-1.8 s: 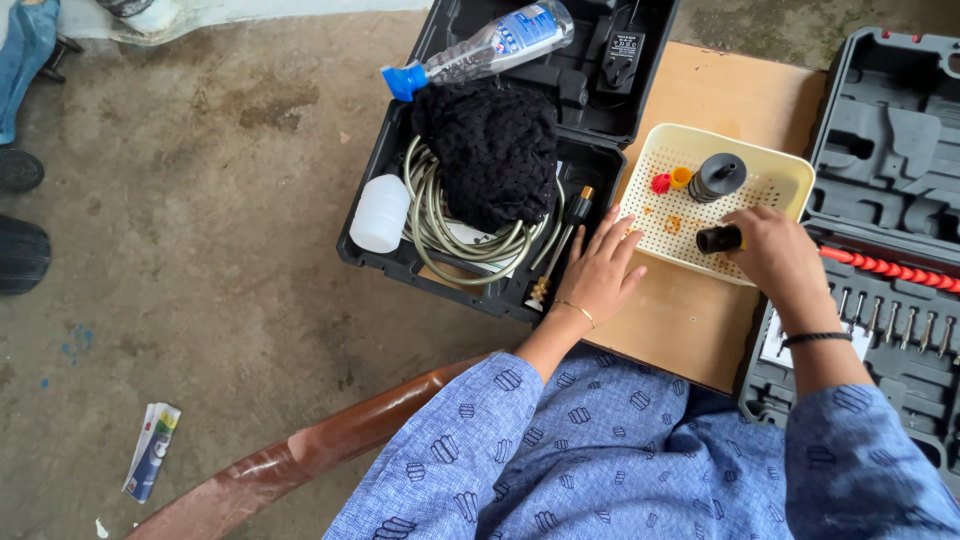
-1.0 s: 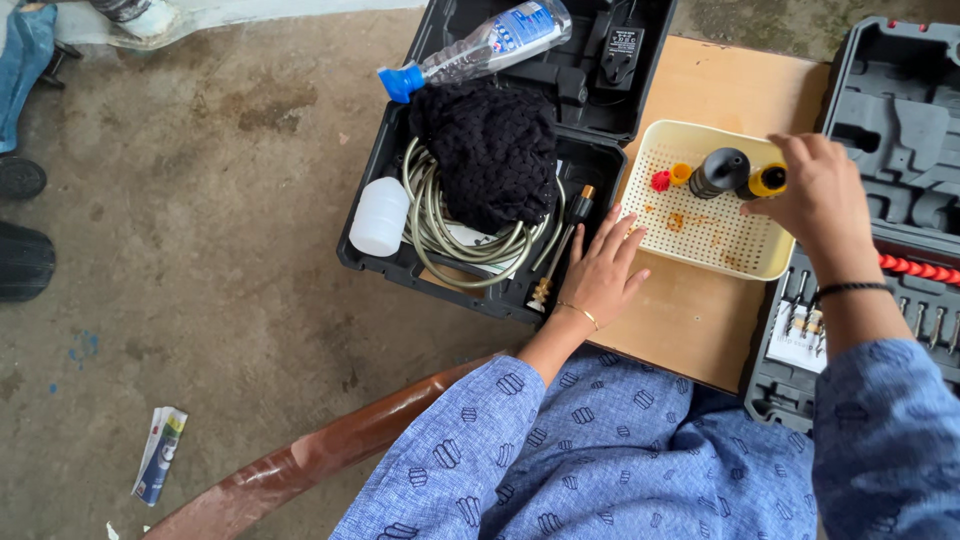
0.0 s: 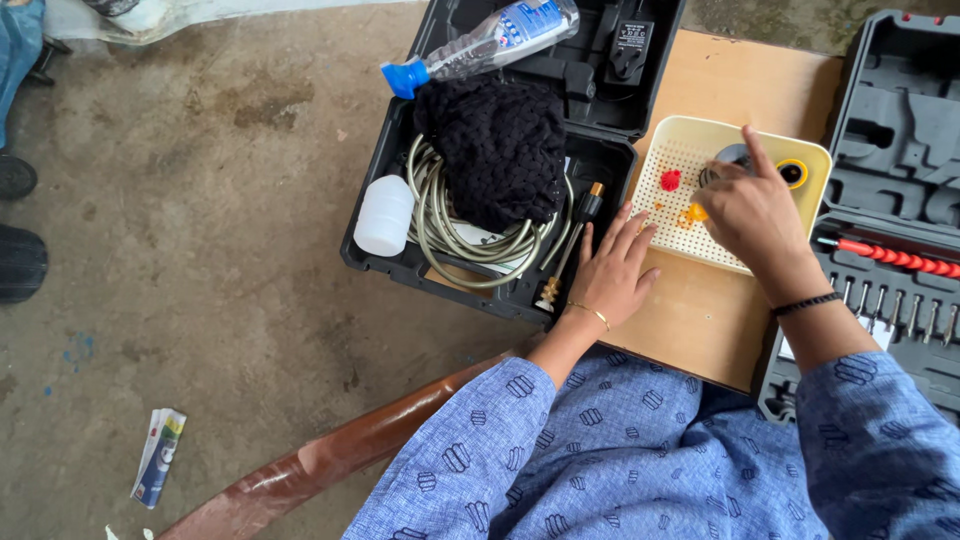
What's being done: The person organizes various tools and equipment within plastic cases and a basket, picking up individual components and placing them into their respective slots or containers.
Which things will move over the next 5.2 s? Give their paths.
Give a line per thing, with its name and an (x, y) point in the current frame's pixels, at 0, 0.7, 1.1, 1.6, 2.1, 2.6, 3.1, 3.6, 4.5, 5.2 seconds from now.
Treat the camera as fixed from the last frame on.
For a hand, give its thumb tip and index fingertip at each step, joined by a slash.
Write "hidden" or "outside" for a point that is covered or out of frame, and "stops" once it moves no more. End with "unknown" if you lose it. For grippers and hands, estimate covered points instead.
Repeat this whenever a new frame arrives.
black cloth: (494, 150) (494, 150) (494, 150) (514, 150) (715, 236) (696, 269) (694, 266) (696, 266) (684, 266) (957, 335)
clear spray bottle with blue trigger: (490, 42) (490, 42) (490, 42) (490, 42) (490, 42) (490, 42) (490, 42) (494, 44) (543, 8) (721, 246)
left hand: (657, 273)/(650, 228) (650, 267)/(640, 213) (581, 198)/(550, 144) (523, 184)/(497, 170) (617, 196)/(604, 170) (458, 122)/(418, 115) (441, 91)/(398, 74) (427, 81)/(395, 65) outside (768, 189)/(824, 111)
right hand: (713, 205)/(706, 207) (704, 260)/(705, 224) (725, 255)/(718, 245) (693, 265)/(722, 204) (717, 265)/(758, 210) (670, 307)/(697, 251) (666, 305)/(698, 250) (669, 307)/(700, 253) (664, 310)/(683, 249) (947, 357)/outside

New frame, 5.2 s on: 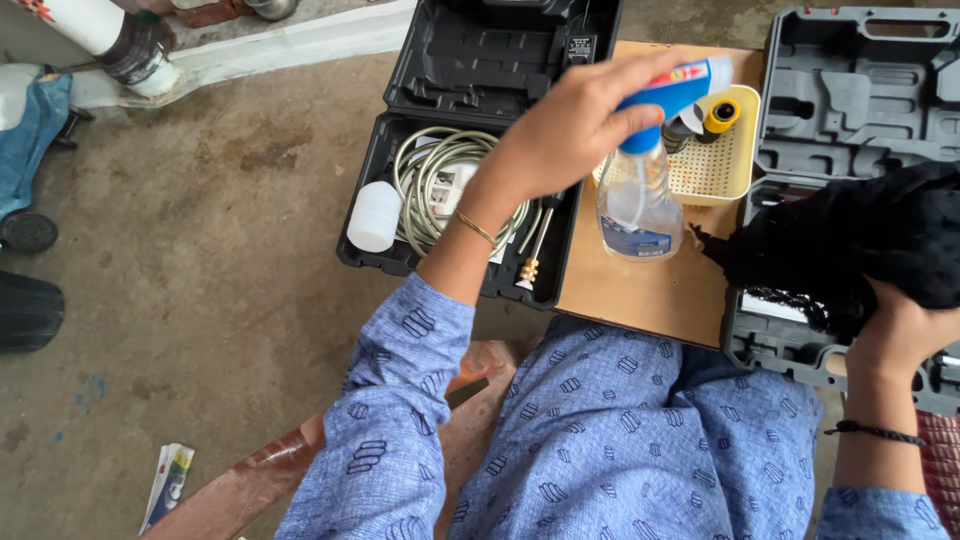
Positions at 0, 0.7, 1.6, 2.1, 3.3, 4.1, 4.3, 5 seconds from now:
black cloth: (862, 243) (820, 251) (728, 274) (783, 278) (843, 275) (859, 279) (932, 292) (936, 322)
left hand: (659, 114)/(686, 48) (672, 158)/(698, 115) (668, 166)/(668, 108) (732, 264)/(740, 230) (774, 322)/(758, 241) (763, 325)/(772, 257) (762, 327)/(767, 260) (763, 310)/(773, 265)
right hand: (862, 266)/(903, 237) (812, 267)/(877, 233) (739, 313)/(760, 244) (776, 315)/(832, 264) (784, 266)/(821, 242) (822, 271)/(850, 248) (915, 299)/(946, 274) (871, 314)/(927, 283)

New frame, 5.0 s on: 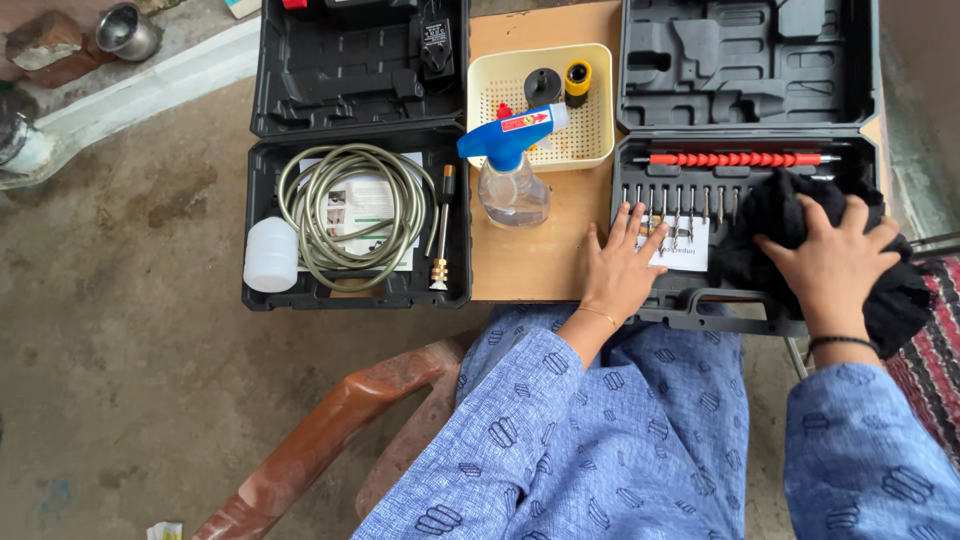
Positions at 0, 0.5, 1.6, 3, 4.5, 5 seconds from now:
black cloth: (818, 247) (825, 296) (786, 270) (571, 190) (630, 174) (603, 136)
clear spray bottle with blue trigger: (511, 174) (511, 174) (479, 199) (299, 254) (420, 179) (420, 179)
left hand: (665, 269)/(665, 224) (664, 275)/(665, 230) (471, 179)/(438, 147) (287, 250)/(234, 256) (448, 302)/(443, 278) (507, 466)/(505, 450)
right hand: (763, 251)/(804, 212) (776, 316)/(803, 298) (753, 298)/(777, 269) (604, 148)/(611, 148) (639, 194)/(641, 135) (533, 394)/(531, 387)

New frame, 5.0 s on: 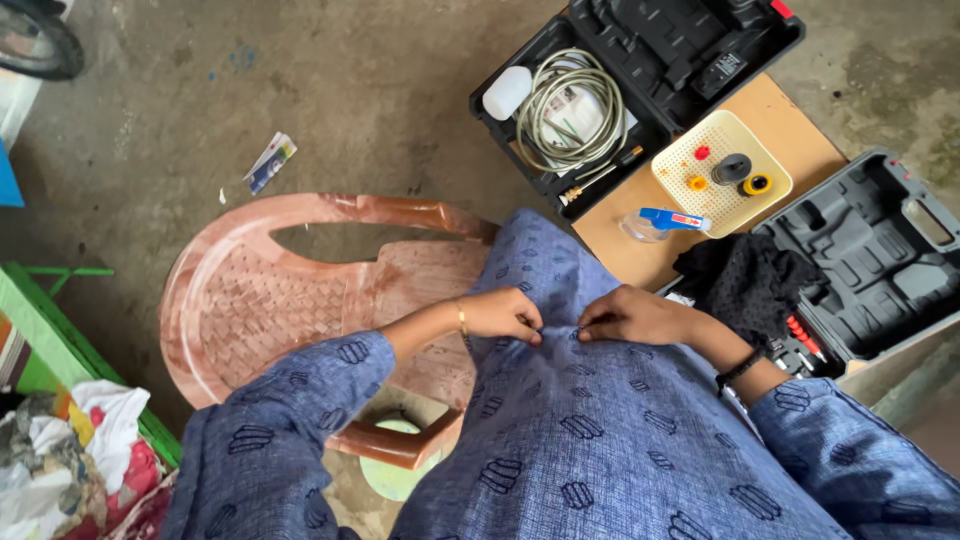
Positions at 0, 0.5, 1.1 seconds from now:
left hand: (536, 347)/(537, 341) (553, 302)/(558, 306) (607, 339)/(615, 342)
right hand: (585, 339)/(581, 334) (616, 329)/(600, 310) (650, 360)/(664, 357)

